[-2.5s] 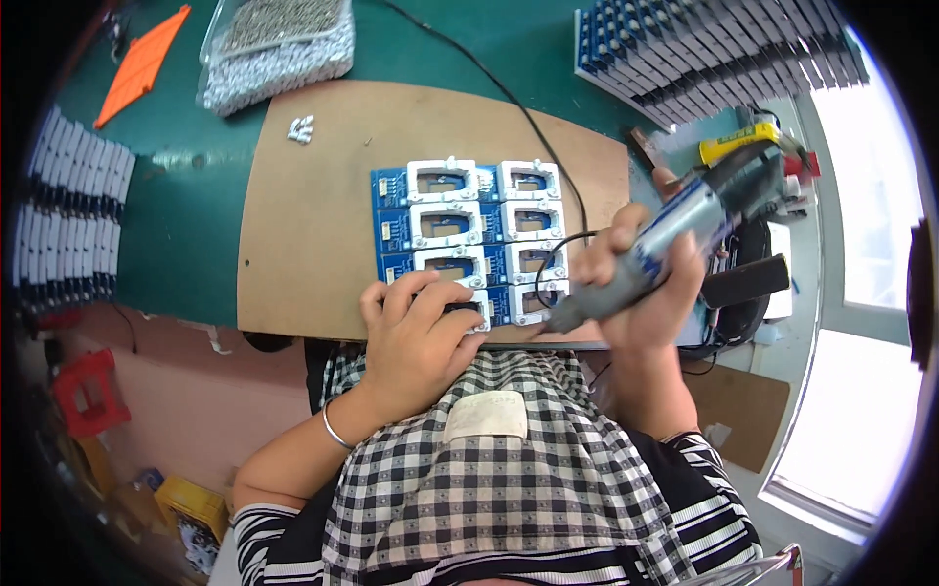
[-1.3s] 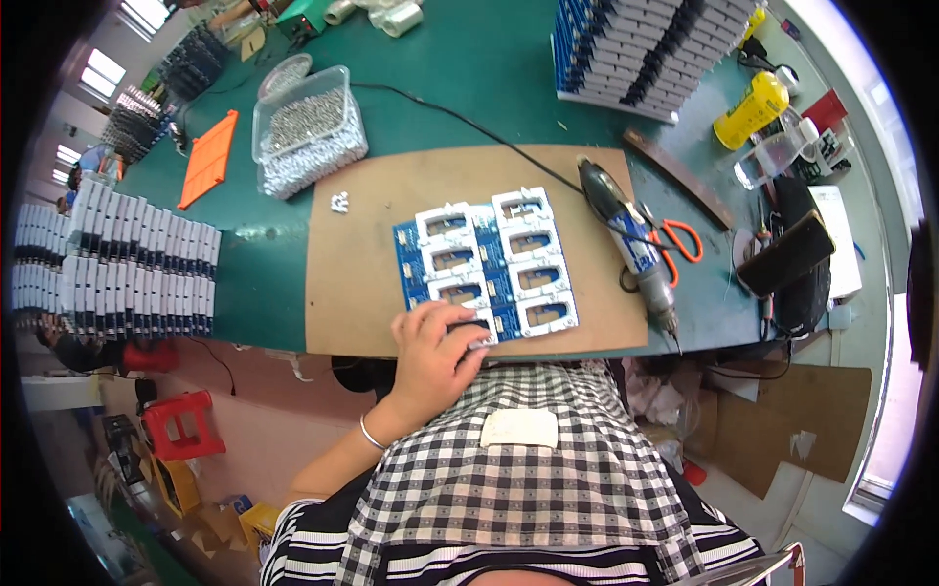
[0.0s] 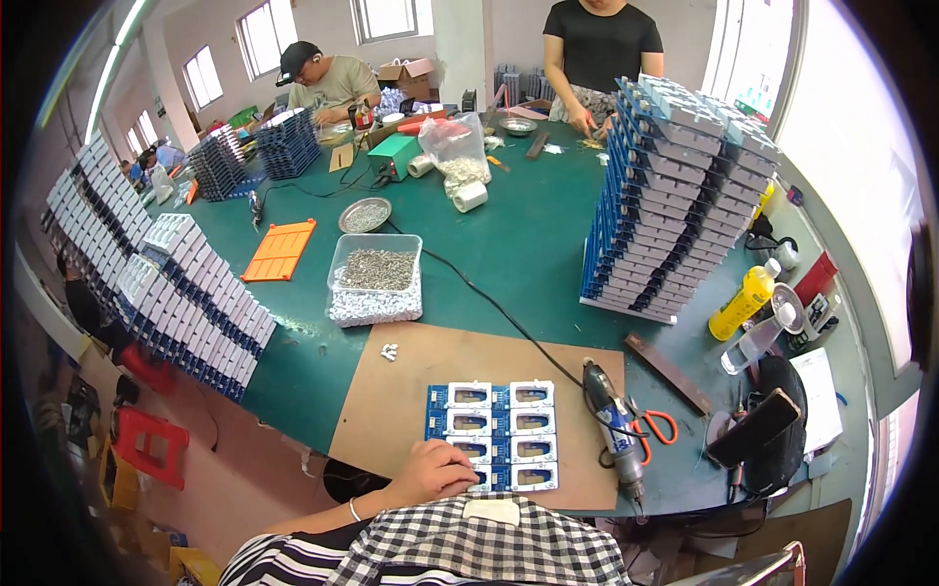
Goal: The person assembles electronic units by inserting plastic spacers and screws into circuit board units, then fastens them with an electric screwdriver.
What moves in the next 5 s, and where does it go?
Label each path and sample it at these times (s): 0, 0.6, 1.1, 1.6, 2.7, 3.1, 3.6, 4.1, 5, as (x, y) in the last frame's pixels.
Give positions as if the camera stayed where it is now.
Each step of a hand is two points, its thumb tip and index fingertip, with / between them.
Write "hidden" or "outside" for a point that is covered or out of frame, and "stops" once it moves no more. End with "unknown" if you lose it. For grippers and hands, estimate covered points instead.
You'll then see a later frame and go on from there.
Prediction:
left hand: (469, 486)/(475, 480) (473, 481)/(477, 476) (475, 483)/(477, 477) (340, 482)/(331, 463) (421, 469)/(433, 466) stops
right hand: (609, 432)/(611, 424) (621, 431)/(623, 424) (623, 437)/(626, 430) (604, 411)/(606, 404) (597, 460)/(599, 453) (590, 477)/(592, 470) (590, 535)/(592, 531) (607, 560)/(602, 554) outside

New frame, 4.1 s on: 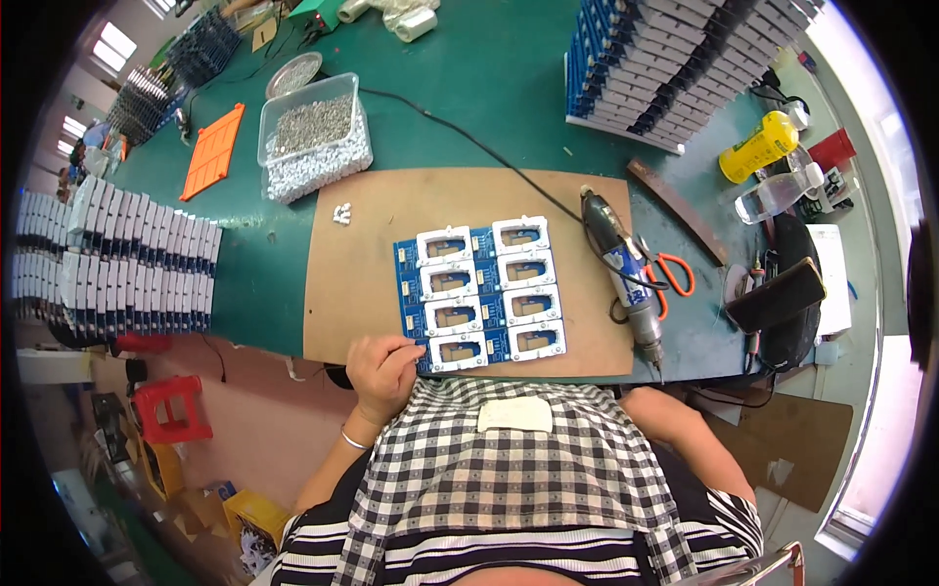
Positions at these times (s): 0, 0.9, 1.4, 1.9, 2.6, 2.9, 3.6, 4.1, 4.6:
blue circuit board panel with white frames: (480, 294) (480, 294) (480, 294) (477, 295) (460, 297) (472, 295) (479, 289) (472, 304) (464, 298)
left hand: (406, 355)/(417, 352) (407, 351)/(418, 348) (400, 356)/(412, 352) (427, 357)/(400, 318) (378, 342)/(363, 300) (390, 347)/(371, 301) (429, 330)/(417, 298) (428, 320)/(433, 312) (425, 320)/(429, 311)
right hand: (621, 428)/(614, 420) outside outside (543, 354)/(563, 285) (553, 317)/(543, 281) (562, 315)/(561, 278) (567, 303)/(561, 273) (560, 318)/(553, 281) (546, 309)/(540, 276)

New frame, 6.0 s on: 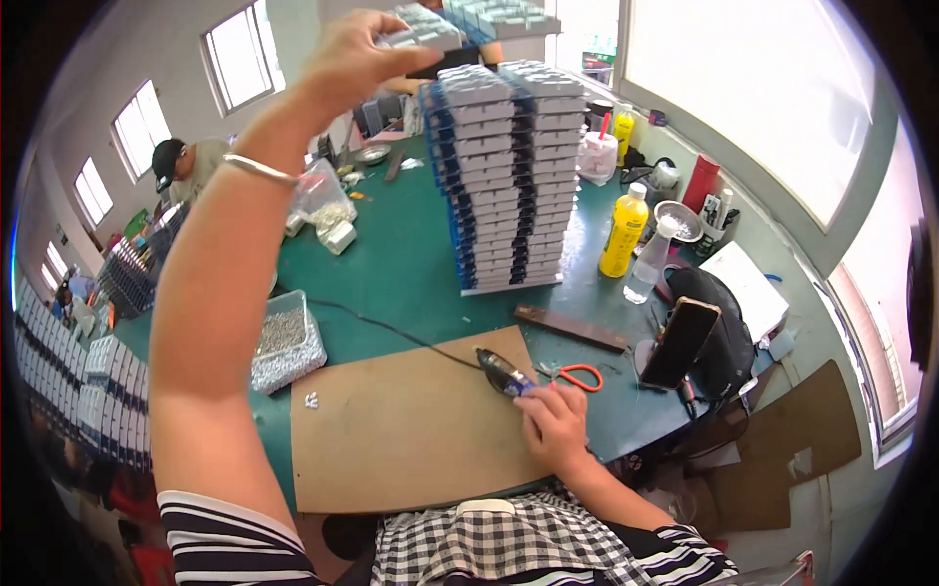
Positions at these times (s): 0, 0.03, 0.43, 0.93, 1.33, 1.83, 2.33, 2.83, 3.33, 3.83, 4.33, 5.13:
electric screwdriver: (522, 390) (523, 391) (527, 395) (520, 397) (541, 379) (542, 376) (555, 381) (571, 362) (613, 323) (552, 311) (520, 320) (513, 306)
blue circuit board panel with white frames: (462, 23) (479, 26) (506, 63) (501, 72) (491, 75) (491, 75) (491, 75) (491, 75) hidden hidden hidden hidden
blue circuit board panel with white frames: (97, 381) (97, 381) (97, 381) (97, 381) (97, 381) (97, 382) (82, 396) (421, 447) (447, 448) stops
small white plastic spacer with screw: hidden hidden hidden hidden hidden hidden hidden hidden hidden hidden (360, 444) (399, 412)
left hand: (428, 59)/(398, 38) (450, 58)/(420, 36) (483, 83)/(452, 71) (479, 97)/(450, 74) (421, 282)/(428, 239) (107, 408)/(91, 405) (61, 387)/(57, 387) (420, 504)/(409, 496) (315, 400)/(315, 394) (331, 408)/(326, 406) (357, 451)/(351, 439) (393, 423)/(394, 411)
right hand: (530, 413)/(524, 400) (530, 418)/(523, 407) (537, 416)/(532, 409) (535, 416)/(533, 406) (555, 410)/(556, 363) (554, 363)/(526, 359) (577, 364)/(537, 346) (588, 344)/(557, 326) (645, 306)/(607, 265) (579, 289)/(540, 263) (539, 299)/(509, 276) (533, 289)/(514, 256)

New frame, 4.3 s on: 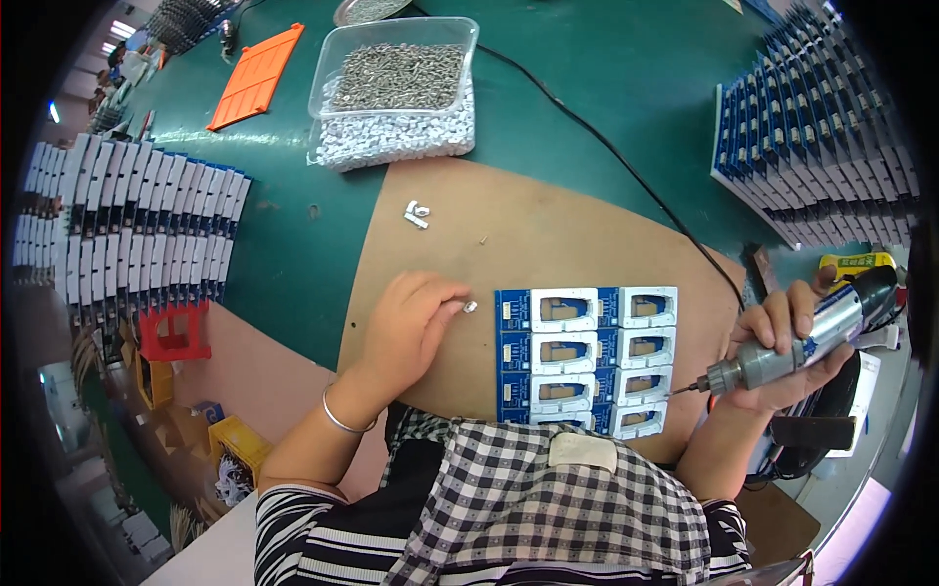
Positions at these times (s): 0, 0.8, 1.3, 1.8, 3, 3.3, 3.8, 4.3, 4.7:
electric screwdriver: (807, 335) (827, 336) (821, 330) (775, 286) (748, 297) (740, 270) (717, 253) (803, 352) (802, 350)
small white plastic spacer with screw: (469, 306) (563, 292) (567, 293) (571, 293) hidden hidden hidden (569, 292) (569, 292)
small white plastic spacer with screw: hidden hidden hidden hidden hidden hidden hidden (429, 216) (461, 254)
left hand: (460, 312)/(459, 293) (540, 302)/(554, 288) (553, 304)/(565, 294) (565, 302)/(578, 276) unknown
right hand: (844, 351)/(824, 258) (864, 365)/(854, 257) (857, 363)/(841, 251) (748, 319)/(765, 167) (658, 317)/(727, 178) (606, 297)/(677, 196) (670, 291)/(697, 170) (821, 380)/(834, 259) (840, 369)/(828, 269)

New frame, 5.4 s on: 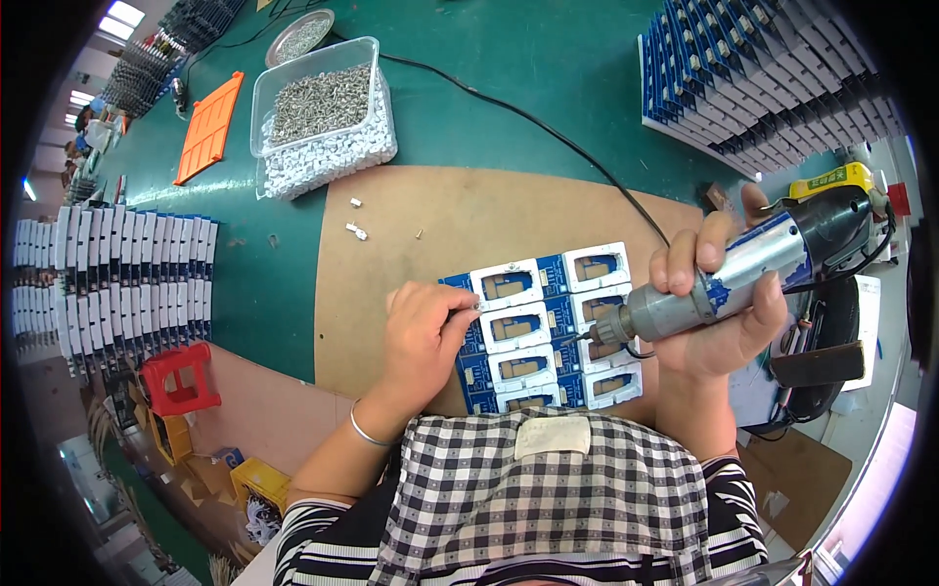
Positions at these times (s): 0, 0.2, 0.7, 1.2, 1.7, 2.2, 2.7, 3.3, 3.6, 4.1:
electric screwdriver: (741, 271) (745, 264) (648, 295) (595, 283) (497, 285) (696, 201) (731, 255) (744, 271) (742, 264) (746, 263)
small white plastic spacer with screw: (477, 308) (487, 304) (490, 305) (490, 304) (495, 282) hidden hidden hidden hidden hidden
small white plastic spacer with screw: (351, 227) (351, 227) (351, 227) (351, 227) (351, 227) (351, 227) (351, 227) (375, 208) (457, 265) (536, 260)
left hand: (465, 311)/(470, 301) (469, 314)/(475, 307) (481, 314)/(477, 300) (480, 313)/(474, 290) (486, 291)/(480, 274) (335, 287)/(330, 267) (361, 237)/(362, 223) (378, 206)/(379, 200) (444, 276)/(448, 264) (511, 276)/(514, 269)
right hand: (790, 279)/(740, 179) (787, 280)/(735, 169) (575, 361)/(612, 135) (501, 356)/(550, 154) (447, 343)/(462, 182) (737, 186)/(694, 129) (766, 258)/(730, 173) (787, 285)/(760, 195) (776, 276)/(747, 192) (773, 274)/(746, 199)

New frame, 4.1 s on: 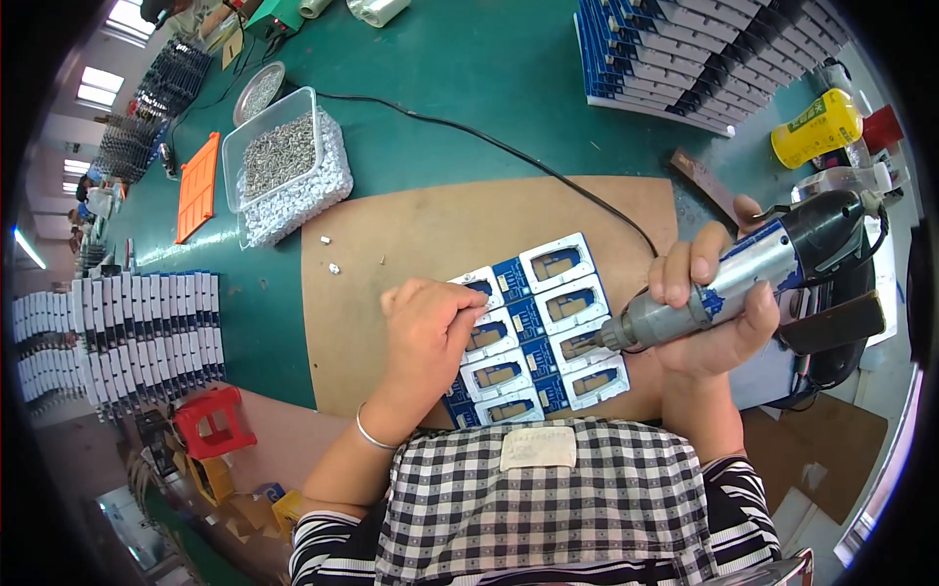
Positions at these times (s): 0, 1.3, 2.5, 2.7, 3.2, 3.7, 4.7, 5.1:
electric screwdriver: (741, 272) (593, 297) (703, 301) (711, 297) (706, 280) (673, 307) (570, 307) (629, 231)
small white plastic spacer with screw: (335, 268) (335, 268) (432, 295) (450, 299) (492, 304) (494, 311) hidden hidden
left hand: (477, 309)/(478, 303) (500, 307)/(500, 270) (353, 256)/(350, 247) (437, 303)/(435, 290) (480, 314)/(487, 306) (484, 312)/(480, 305) (496, 312)/(484, 306) (396, 265)/(393, 254)
right hand: (776, 287)/(737, 186) (478, 350)/(514, 177) (698, 346)/(697, 194) (702, 337)/(700, 198) (687, 316)/(685, 198) (575, 378)/(609, 186) (448, 351)/(448, 261) (614, 270)/(610, 144)

